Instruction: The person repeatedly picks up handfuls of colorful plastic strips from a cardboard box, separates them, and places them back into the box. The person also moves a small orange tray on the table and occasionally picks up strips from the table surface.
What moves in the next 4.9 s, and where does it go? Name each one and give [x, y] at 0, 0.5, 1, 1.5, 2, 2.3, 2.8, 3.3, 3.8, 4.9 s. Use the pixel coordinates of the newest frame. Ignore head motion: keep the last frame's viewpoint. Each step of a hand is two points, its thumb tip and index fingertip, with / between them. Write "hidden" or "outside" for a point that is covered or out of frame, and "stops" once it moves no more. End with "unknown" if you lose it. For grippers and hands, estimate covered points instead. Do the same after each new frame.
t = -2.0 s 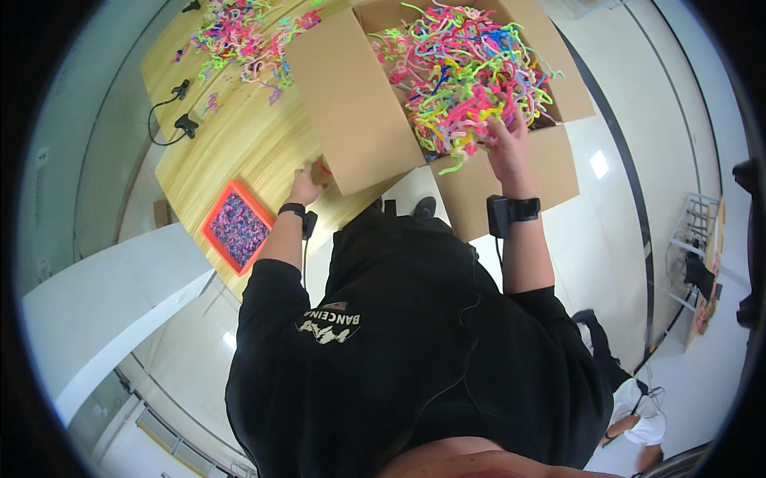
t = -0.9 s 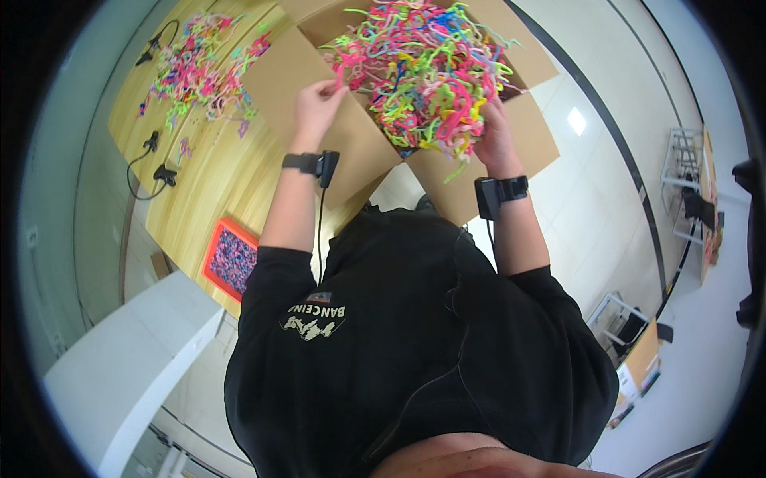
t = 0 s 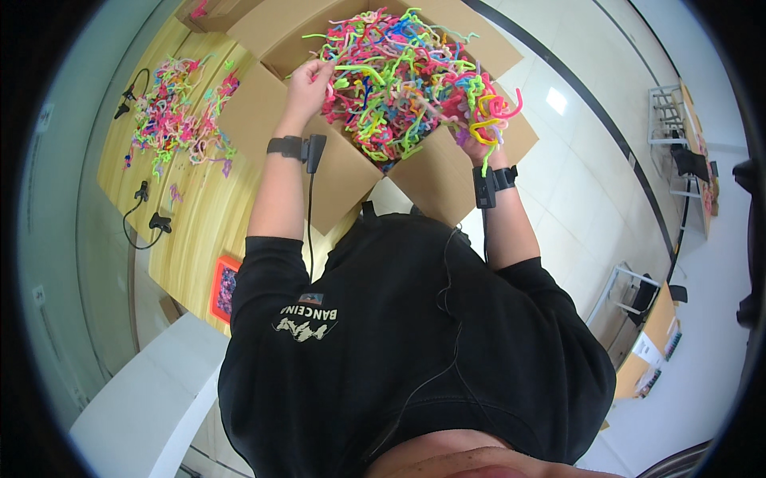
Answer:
bunch of colorful strips: [479, 110] [439, 99] [423, 92] [444, 99] [468, 104] [439, 95] [416, 87] [425, 95] [474, 98] [479, 101]
left hand: [331, 65]/[334, 72] [412, 111]/[411, 74] [370, 85]/[369, 80] [323, 41]/[326, 43] [332, 75]/[332, 65] [389, 90]/[391, 71] [379, 84]/[377, 71] [347, 50]/[345, 50] [315, 43]/[325, 30] [349, 76]/[348, 48]
right hand: [480, 102]/[470, 94] [458, 83]/[430, 77] [431, 82]/[423, 86] [459, 83]/[445, 80] [475, 95]/[461, 84] [453, 88]/[437, 85] [433, 73]/[434, 66] [454, 71]/[449, 69] [481, 81]/[476, 84] [486, 88]/[479, 82]

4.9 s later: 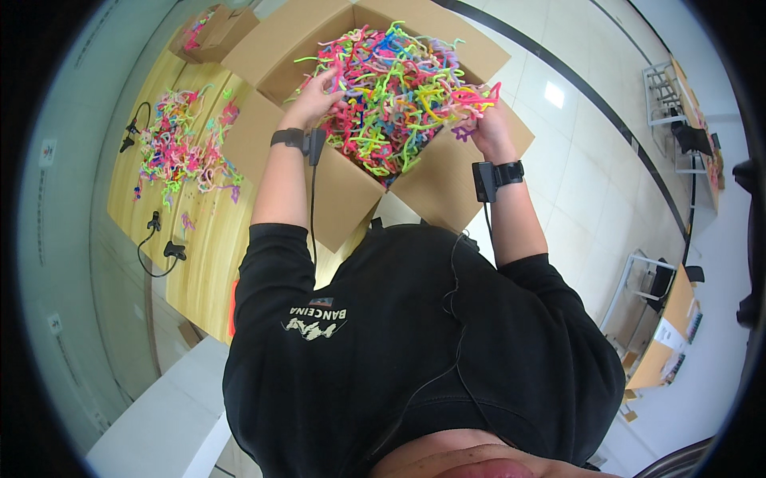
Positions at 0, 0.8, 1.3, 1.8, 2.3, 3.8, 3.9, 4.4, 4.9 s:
bunch of colorful strips: [470, 105] [462, 112] [461, 116] [457, 119] [445, 132] [461, 109] [470, 111] [481, 108] [398, 93]
left hand: [343, 95]/[338, 67] [333, 86]/[319, 77] [357, 139]/[357, 132] [368, 155]/[367, 149] [373, 108]/[369, 98] [286, 82]/[304, 79] [286, 85]/[302, 82] [279, 82]/[296, 79] [356, 74]/[377, 79]
right hand: [475, 91]/[469, 86] [461, 102]/[456, 96] [464, 105]/[455, 99] [462, 106]/[452, 101] [450, 106]/[447, 103] [480, 99]/[480, 104] [489, 98]/[488, 102] [500, 97]/[495, 98] [399, 101]/[400, 84]

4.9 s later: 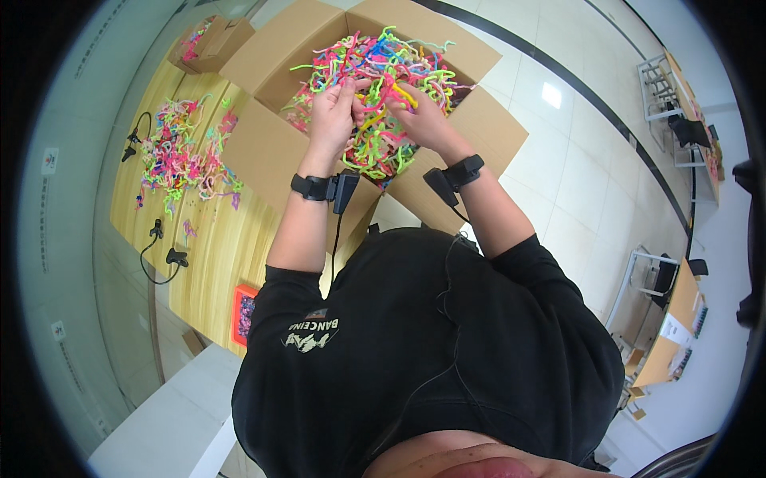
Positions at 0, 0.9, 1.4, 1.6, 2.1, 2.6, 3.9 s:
bunch of colorful strips: [389, 96] [413, 112] [424, 113] [423, 112] [435, 115] [377, 91] [392, 107]
left hand: [347, 78]/[368, 83] [391, 124]/[398, 119] [393, 117]/[396, 115] [384, 106]/[389, 109] [336, 102]/[343, 100] [335, 84]/[353, 80] [324, 89]/[331, 87]
right hand: [390, 103]/[391, 87] [416, 93]/[418, 95] [439, 91]/[439, 100] [442, 88]/[437, 96] [456, 91]/[450, 92] [383, 96]/[388, 81] [391, 108]/[394, 91]

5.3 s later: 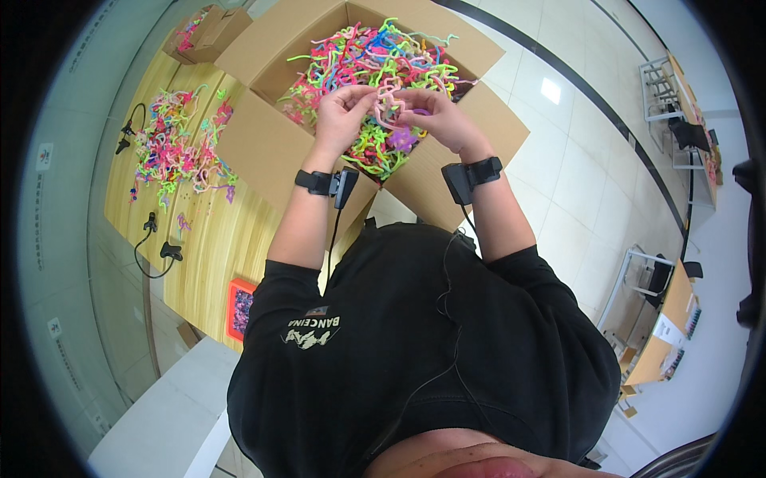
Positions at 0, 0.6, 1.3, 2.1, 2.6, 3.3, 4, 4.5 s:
bunch of colorful strips: [394, 117] [396, 111] [339, 91] hidden hidden hidden hidden hidden
left hand: [374, 96]/[377, 91] [346, 90]/[343, 78] [319, 99]/[317, 94] [308, 231]/[300, 225] [287, 333]/[265, 333] [264, 313]/[259, 306] [266, 342]/[265, 340] [262, 335]/[262, 333]
right hand: [401, 114]/[393, 96] [415, 99]/[418, 85] [418, 121]/[411, 98] [350, 115]/[349, 104] [284, 269]/[273, 256] [264, 174]/[259, 157] [241, 154]/[224, 135] [219, 142]/[213, 118]

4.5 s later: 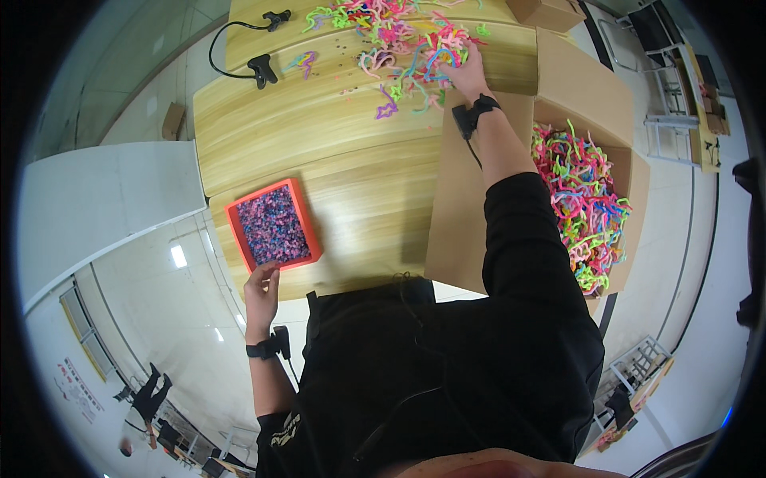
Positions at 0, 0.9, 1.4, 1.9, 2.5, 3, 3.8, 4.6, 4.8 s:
bunch of colorful strips with blue loop: [443, 50] [477, 19] [381, 225] [512, 284] [596, 322] [594, 304] [585, 307] [597, 312] [601, 309]
left hand: [276, 271]/[275, 265] [277, 274]/[277, 265] [309, 255]/[285, 211] [429, 247]/[435, 238] [575, 192]/[572, 186] [587, 273]/[596, 260] [596, 148]/[598, 141] [581, 282]/[590, 271] [582, 262]/[590, 253]
right hand: [438, 65]/[461, 41] [484, 3]/outside [435, 234]/[418, 199] [537, 299]/[528, 272] [602, 329]/[601, 306] [598, 313]/[590, 288] [594, 305]/[583, 294] [600, 308]/[605, 283] [598, 306]/[597, 287]

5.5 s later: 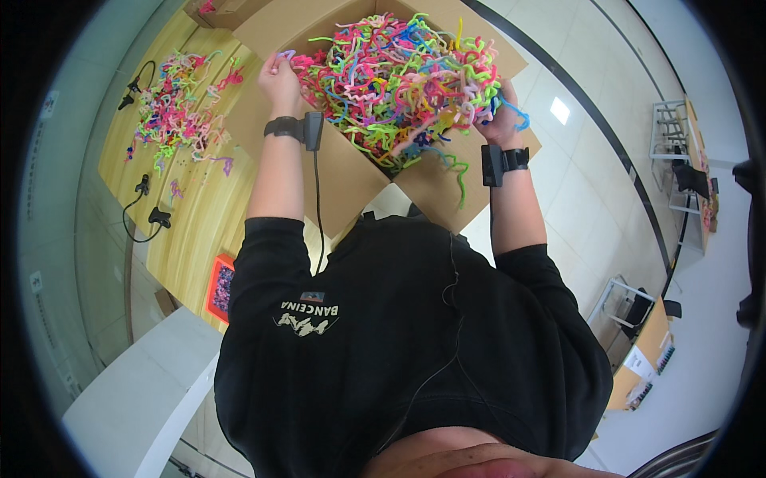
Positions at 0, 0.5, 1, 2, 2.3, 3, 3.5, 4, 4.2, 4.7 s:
bunch of colorful strips with blue loop: [455, 86] [472, 61] [498, 77] [433, 99] [438, 89] [456, 82] [441, 78] [446, 80] [455, 78] [472, 67]
left hand: [289, 53]/[281, 51] [408, 130]/[411, 120] [440, 164]/[441, 159] [406, 97]/[409, 84] [377, 69]/[380, 64] [336, 42]/[328, 34] [401, 78]/[395, 55] [336, 53]/[352, 44] [314, 49]/[334, 40] [305, 40]/[322, 37]
right hand: [502, 78]/[472, 71] [507, 51]/[476, 49] [535, 77]/[506, 70] [448, 80]/[433, 76] [453, 82]/[442, 77] [473, 78]/[461, 77] [443, 73]/[444, 67] [462, 73]/[456, 72] [466, 70]/[455, 71] [478, 56]/[470, 60]

